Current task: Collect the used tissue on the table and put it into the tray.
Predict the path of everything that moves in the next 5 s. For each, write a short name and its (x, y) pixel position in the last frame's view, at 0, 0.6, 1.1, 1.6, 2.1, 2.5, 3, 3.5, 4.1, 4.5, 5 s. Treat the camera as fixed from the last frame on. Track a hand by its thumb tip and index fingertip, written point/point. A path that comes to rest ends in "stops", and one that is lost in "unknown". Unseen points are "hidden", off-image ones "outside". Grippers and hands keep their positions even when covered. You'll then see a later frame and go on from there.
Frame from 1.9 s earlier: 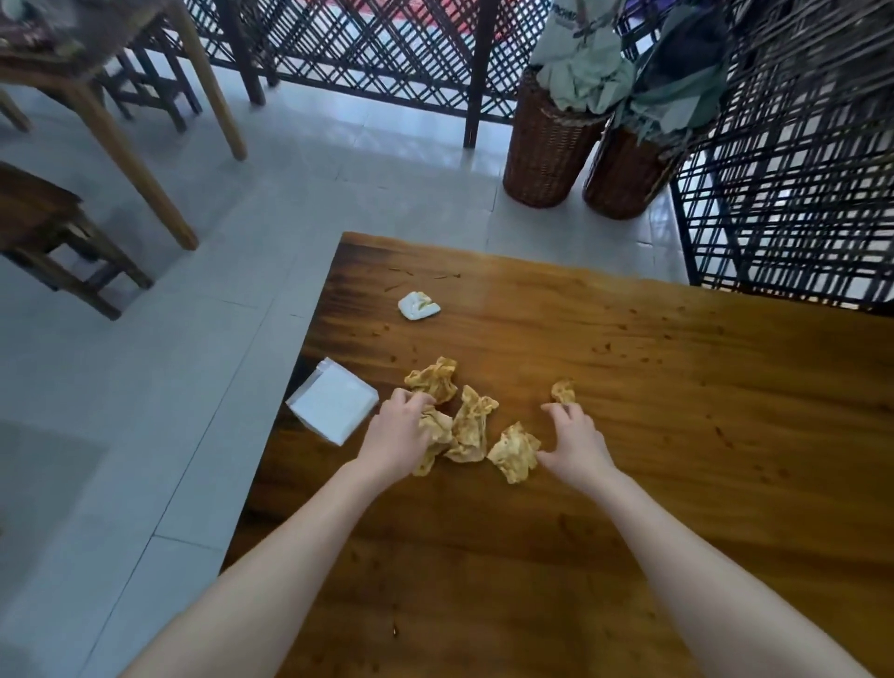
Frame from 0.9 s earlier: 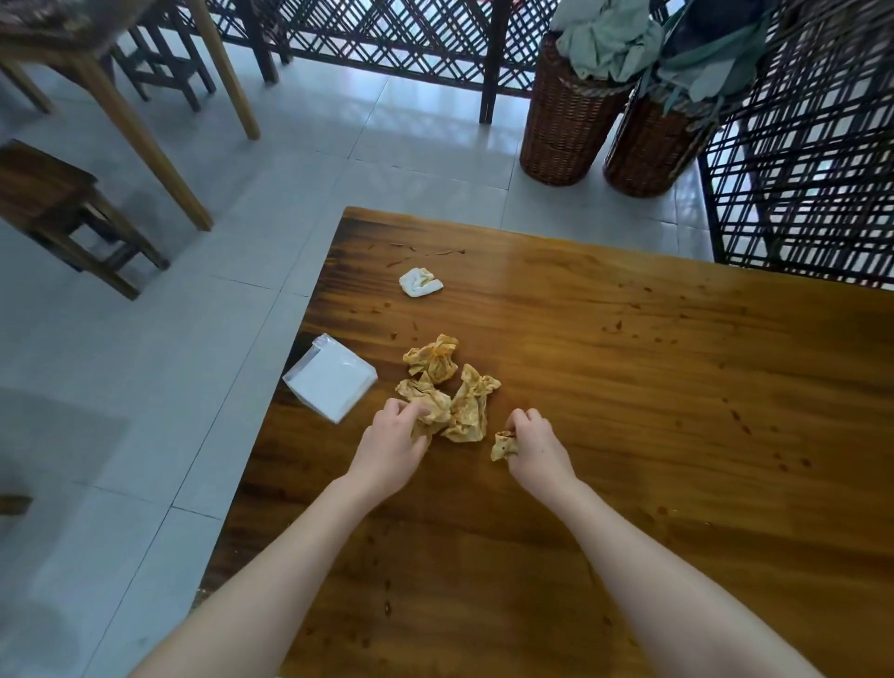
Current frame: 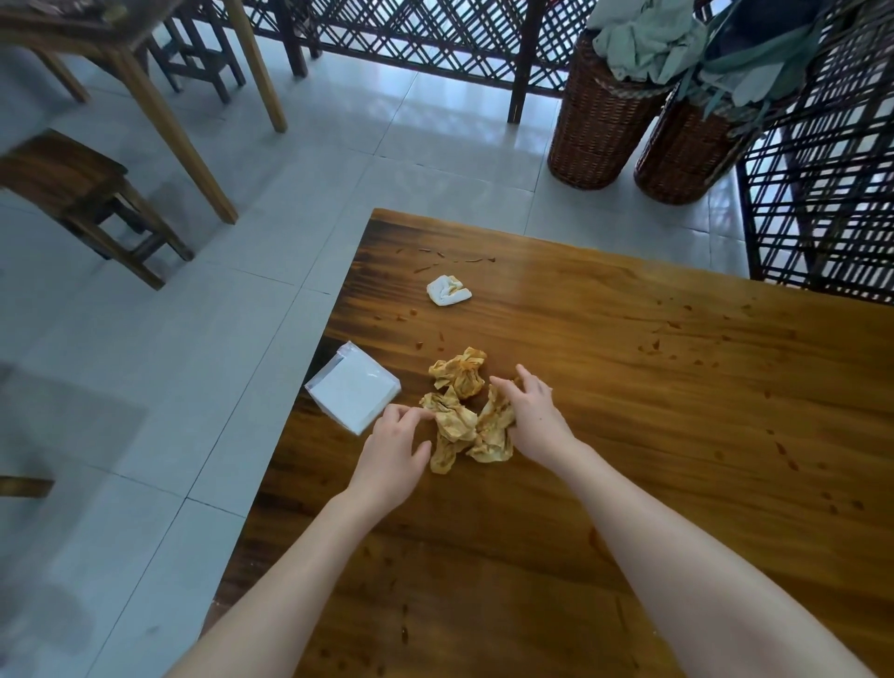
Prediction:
long crumpled stained tissue: (493, 426) (513, 445) (568, 443) (579, 444) (584, 452) (579, 459) (584, 478) (747, 578) outside outside outside
crumpled yellowish tissue: (450, 426) (455, 424) (464, 434) (461, 436) (464, 402) (465, 412) (480, 447) (637, 520) outside outside outside
left hand: (431, 434)/(433, 405) (452, 444)/(457, 416) (453, 449)/(474, 367) (454, 443)/(484, 378) (453, 406)/(473, 389) (452, 413)/(475, 396) (465, 447)/(494, 427) (611, 508)/(649, 495) outside outside outside
right hand: (521, 428)/(493, 377) (530, 451)/(536, 425) (583, 457)/(589, 431) (593, 460)/(601, 438) (595, 470)/(606, 452) (589, 476)/(600, 457) (593, 492)/(607, 476) (740, 584)/(762, 575) outside outside outside

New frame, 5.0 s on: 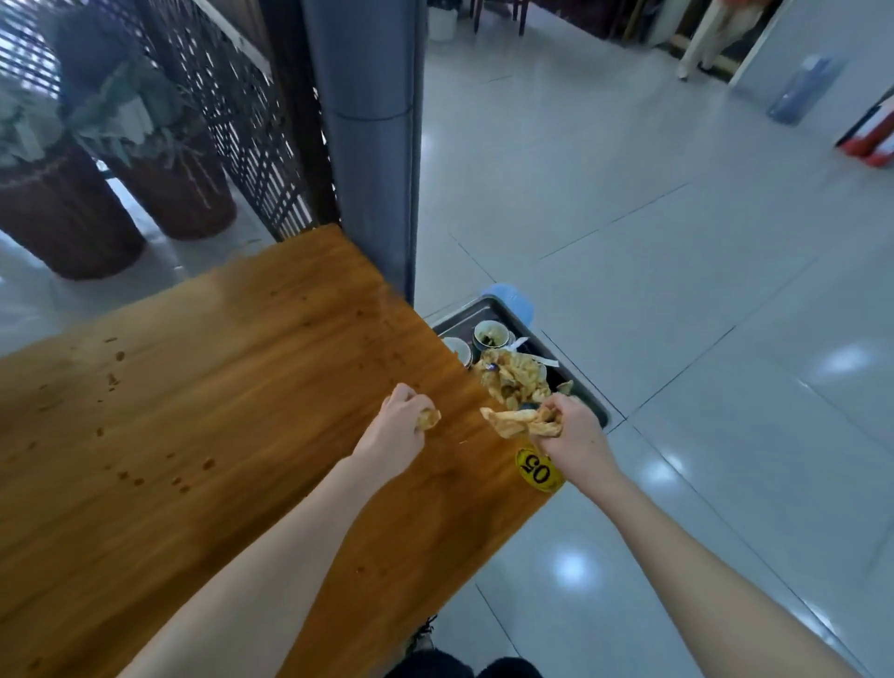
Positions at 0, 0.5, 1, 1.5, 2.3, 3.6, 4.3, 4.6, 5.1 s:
long crumpled stained tissue: (520, 421) (542, 355) (541, 339) (542, 336) (550, 373) hidden hidden hidden hidden
crumpled yellowish tissue: (427, 418) (468, 354) (511, 327) (505, 331) hidden hidden hidden hidden hidden
left hand: (419, 427)/(437, 407) (467, 360)/(473, 345) (516, 341)/(513, 322) (501, 347)/(489, 317) (377, 464)/(369, 436) outside outside outside outside
right hand: (534, 437)/(539, 423) (548, 367)/(550, 356) (545, 349)/(535, 338) (550, 342)/(534, 322) (467, 400)/(446, 388) outside outside outside outside

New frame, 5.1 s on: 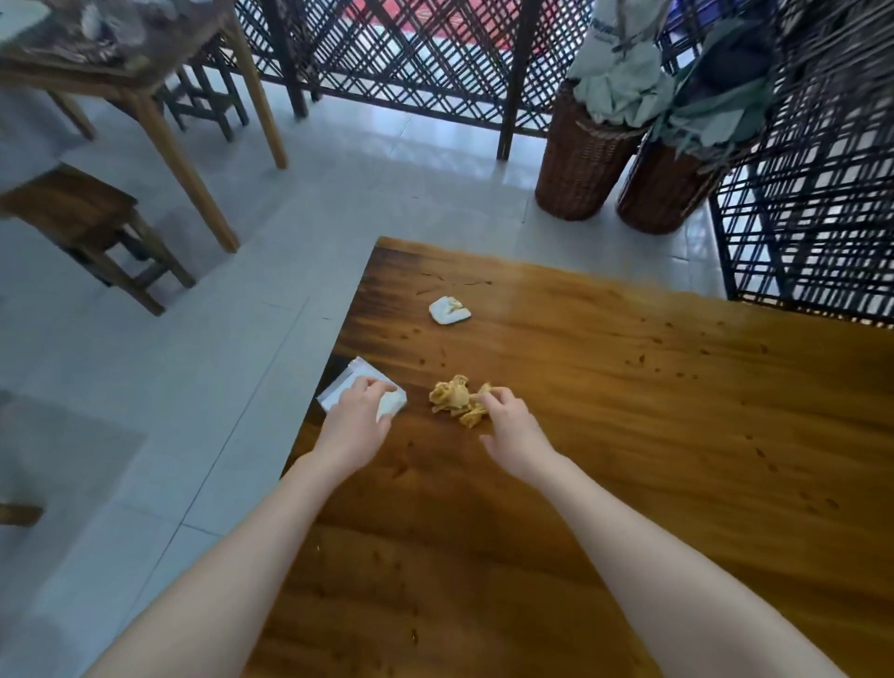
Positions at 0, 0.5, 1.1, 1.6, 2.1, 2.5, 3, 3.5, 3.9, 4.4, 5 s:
crumpled orange-brown tissue: (460, 400) (455, 407) (562, 420) (605, 457) (742, 566) outside outside outside outside outside outside
small folded white stained tissue: (448, 310) (448, 310) (459, 311) (515, 362) (629, 477) (785, 606) outside outside outside outside outside
left hand: (391, 406)/(394, 379) (418, 350)/(426, 329) (457, 320)/(465, 295) (503, 352)/(517, 353) (629, 484)/(650, 480) (833, 641)/(858, 648) outside outside outside outside outside
right hand: (487, 434)/(475, 397) (478, 415)/(454, 388) (568, 433)/(559, 407) (611, 472)/(605, 446) (783, 612)/(780, 583) outside outside outside outside outside outside

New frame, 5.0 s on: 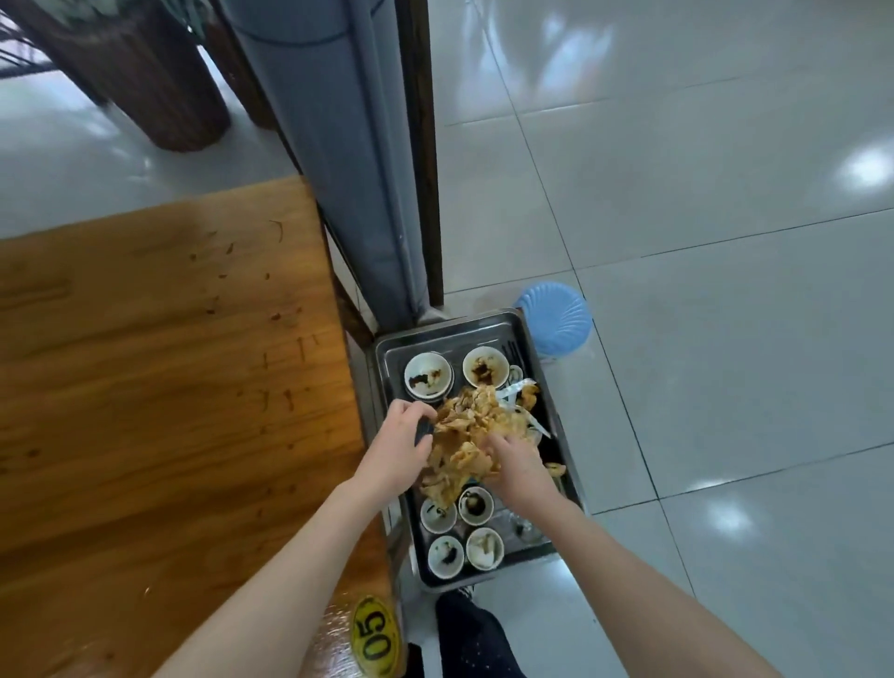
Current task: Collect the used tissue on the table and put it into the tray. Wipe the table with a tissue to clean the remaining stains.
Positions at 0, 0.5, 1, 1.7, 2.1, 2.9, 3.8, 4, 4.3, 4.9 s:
left hand: (431, 430)/(438, 412) (403, 425)/(411, 403) (329, 451)/(340, 423) outside outside outside outside outside outside outside
right hand: (485, 480)/(479, 448) (490, 450)/(480, 420) (451, 435)/(437, 400) (156, 593)/(138, 555) outside outside outside outside outside outside

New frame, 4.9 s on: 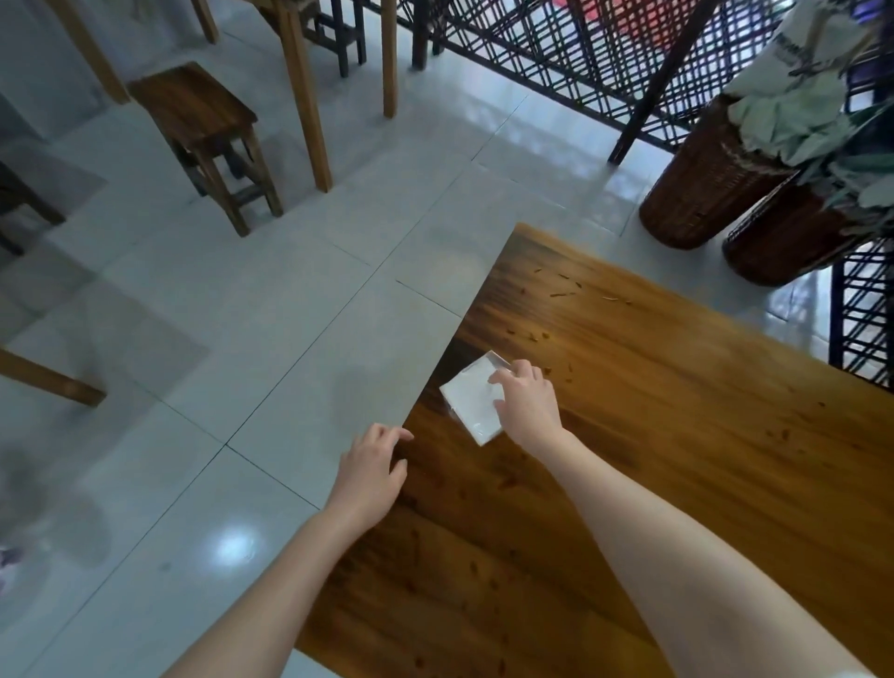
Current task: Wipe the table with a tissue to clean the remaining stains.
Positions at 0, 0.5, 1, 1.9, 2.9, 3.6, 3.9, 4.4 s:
clean white tissue sheet: hidden (504, 383) (518, 364) (581, 463) outside (486, 658) (491, 654) (415, 630)
left hand: (405, 450)/(411, 430) (406, 453)/(413, 435) (412, 457)/(420, 437) (413, 487)/(421, 463) (373, 665)/(378, 594) (362, 630)/(386, 561) (367, 626)/(398, 560) (364, 627)/(400, 560)
right hand: (497, 394)/(489, 373) (501, 378)/(499, 374) (509, 354)/(505, 353) (600, 444)/(606, 446) outside outside/(505, 656) outside/(497, 645) outside/(421, 622)

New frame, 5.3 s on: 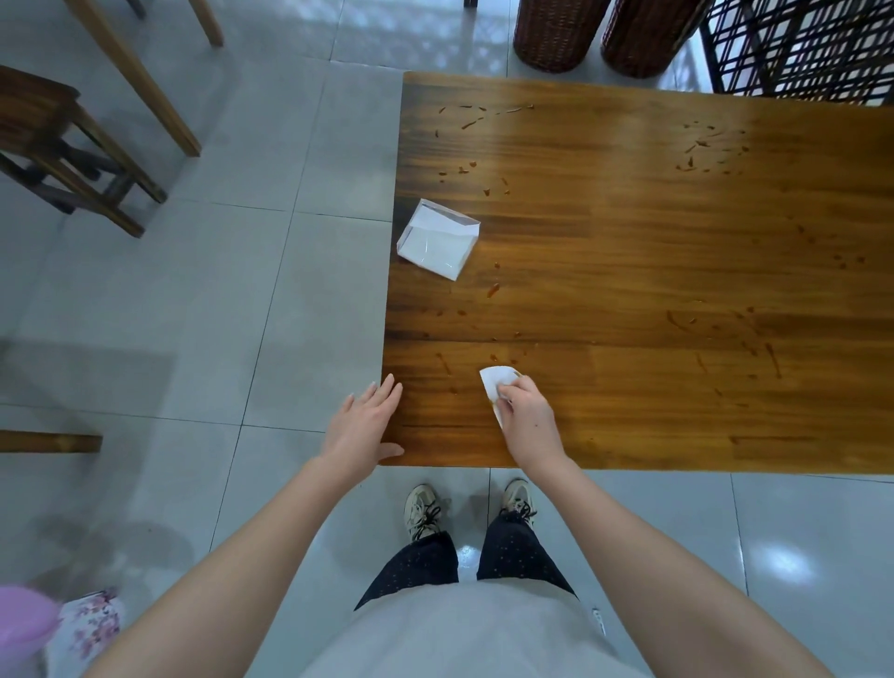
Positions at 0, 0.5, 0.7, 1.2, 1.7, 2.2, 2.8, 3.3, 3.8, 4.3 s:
clean white tissue sheet: (499, 387) (489, 355) (525, 339) (463, 332) (416, 330) (465, 296) (427, 325) (421, 327) (431, 326) (562, 354)
right hand: (503, 398)/(501, 412) (499, 368)/(495, 369) (528, 350)/(521, 354) (475, 351)/(467, 356) (422, 344)/(414, 347) (467, 307)/(462, 313) (440, 338)/(414, 301) (432, 338)/(416, 324) (439, 332)/(429, 325) (568, 346)/(559, 340)

